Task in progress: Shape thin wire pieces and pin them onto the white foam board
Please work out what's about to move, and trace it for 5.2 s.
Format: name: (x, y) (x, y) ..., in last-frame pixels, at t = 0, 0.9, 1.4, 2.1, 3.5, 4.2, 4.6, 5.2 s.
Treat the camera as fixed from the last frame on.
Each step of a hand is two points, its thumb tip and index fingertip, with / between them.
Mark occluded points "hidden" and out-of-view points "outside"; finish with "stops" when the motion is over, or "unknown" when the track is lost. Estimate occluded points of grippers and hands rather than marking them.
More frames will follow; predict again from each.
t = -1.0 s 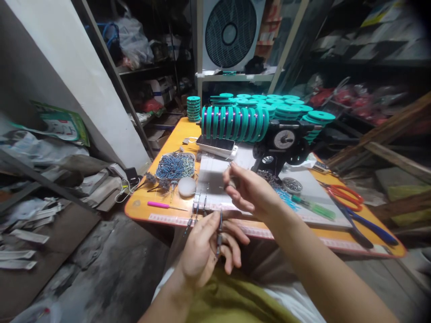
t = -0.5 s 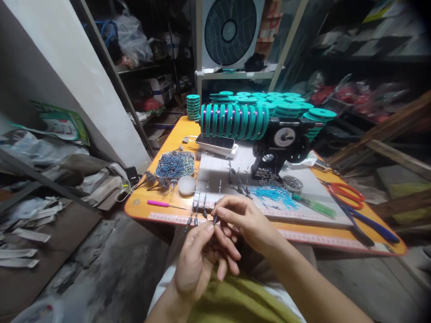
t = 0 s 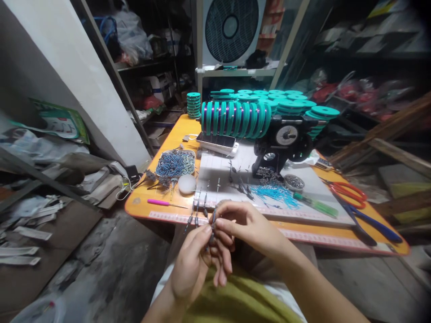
thin wire piece with small dark weight: (213, 232) (215, 231) (221, 212) (229, 202) (222, 207) (233, 179) (221, 197) (216, 196)
left hand: (214, 226)/(228, 246) (214, 223)/(230, 250) (222, 183)/(234, 183) (229, 190)/(234, 206) (224, 199)/(230, 214) (234, 177)/(238, 186) (228, 184)/(231, 197) (221, 191)/(219, 197)
right hand: (216, 223)/(215, 225) (218, 211)/(209, 215) (226, 214)/(224, 223) (230, 153)/(242, 173) (222, 194)/(222, 201) (233, 147)/(225, 162) (228, 145)/(237, 165) (219, 189)/(215, 192)

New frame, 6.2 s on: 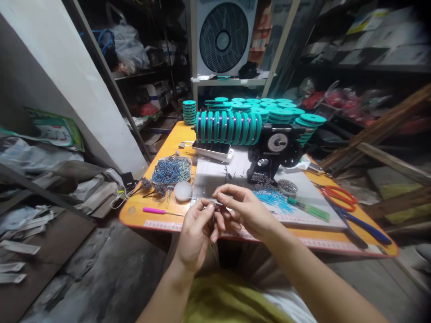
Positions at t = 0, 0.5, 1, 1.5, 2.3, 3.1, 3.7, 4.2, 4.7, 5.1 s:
thin wire piece with small dark weight: (216, 211) (209, 217) (237, 180) (242, 205) (228, 264) (226, 282) (229, 217) (233, 213) (224, 219) (225, 251)
left hand: (215, 202)/(216, 208) (217, 215)/(211, 198) (228, 204)/(229, 183) (242, 219)/(249, 237) (225, 247)/(236, 271) (225, 259)/(235, 288) (228, 211)/(239, 211) (233, 209)/(242, 228) (224, 208)/(229, 232) (224, 222)/(239, 242)
right hand: (218, 195)/(215, 199) (229, 164)/(227, 163) (239, 157)/(236, 172) (244, 172)/(232, 184) (230, 198)/(233, 217) (231, 199)/(234, 219) (228, 201)/(217, 202) (238, 174)/(225, 188) (230, 167)/(241, 190) (233, 164)/(246, 187)

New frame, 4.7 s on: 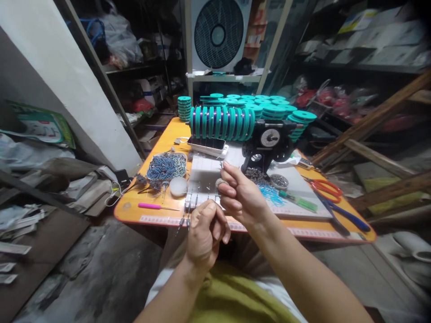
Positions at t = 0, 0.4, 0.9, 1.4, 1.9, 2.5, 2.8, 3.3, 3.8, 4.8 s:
thin wire piece with small dark weight: (218, 211) (219, 241) (211, 252) (213, 237) (211, 247) (213, 253) (214, 256) (220, 237) (226, 233) (220, 199)
left hand: (218, 201)/(222, 223) (218, 214)/(232, 232) (210, 241)/(227, 248) (211, 244)/(216, 265) (212, 261)/(223, 281) (211, 270)/(227, 295) (210, 274)/(231, 284) (209, 222)/(218, 218) (227, 216)/(225, 227) (221, 197)/(229, 212)
right hand: (223, 161)/(234, 184) (227, 158)/(239, 180) (214, 216)/(207, 219) (216, 220)/(214, 228) (214, 240)/(214, 242) (215, 240)/(216, 242) (215, 240)/(213, 247) (219, 248)/(217, 248) (227, 234)/(231, 243) (221, 163)/(230, 182)

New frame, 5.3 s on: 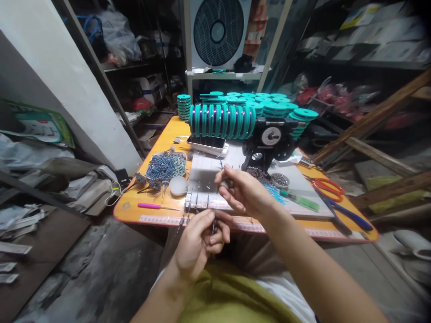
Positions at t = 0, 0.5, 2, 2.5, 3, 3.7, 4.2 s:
thin wire piece with small dark weight: (213, 226) (213, 221) (228, 198) (218, 209) (214, 219) (211, 228) (216, 214)
left hand: (218, 211)/(229, 221) (217, 215)/(217, 236) (228, 189)/(233, 201) (222, 191)/(227, 200) (219, 199)/(221, 212) (215, 205)/(218, 207) (220, 205)/(218, 209)
right hand: (224, 166)/(218, 183) (211, 212)/(213, 214) (237, 177)/(226, 179) (222, 161)/(231, 180) (220, 163)/(229, 181) (213, 202)/(211, 204) (215, 198)/(217, 206)

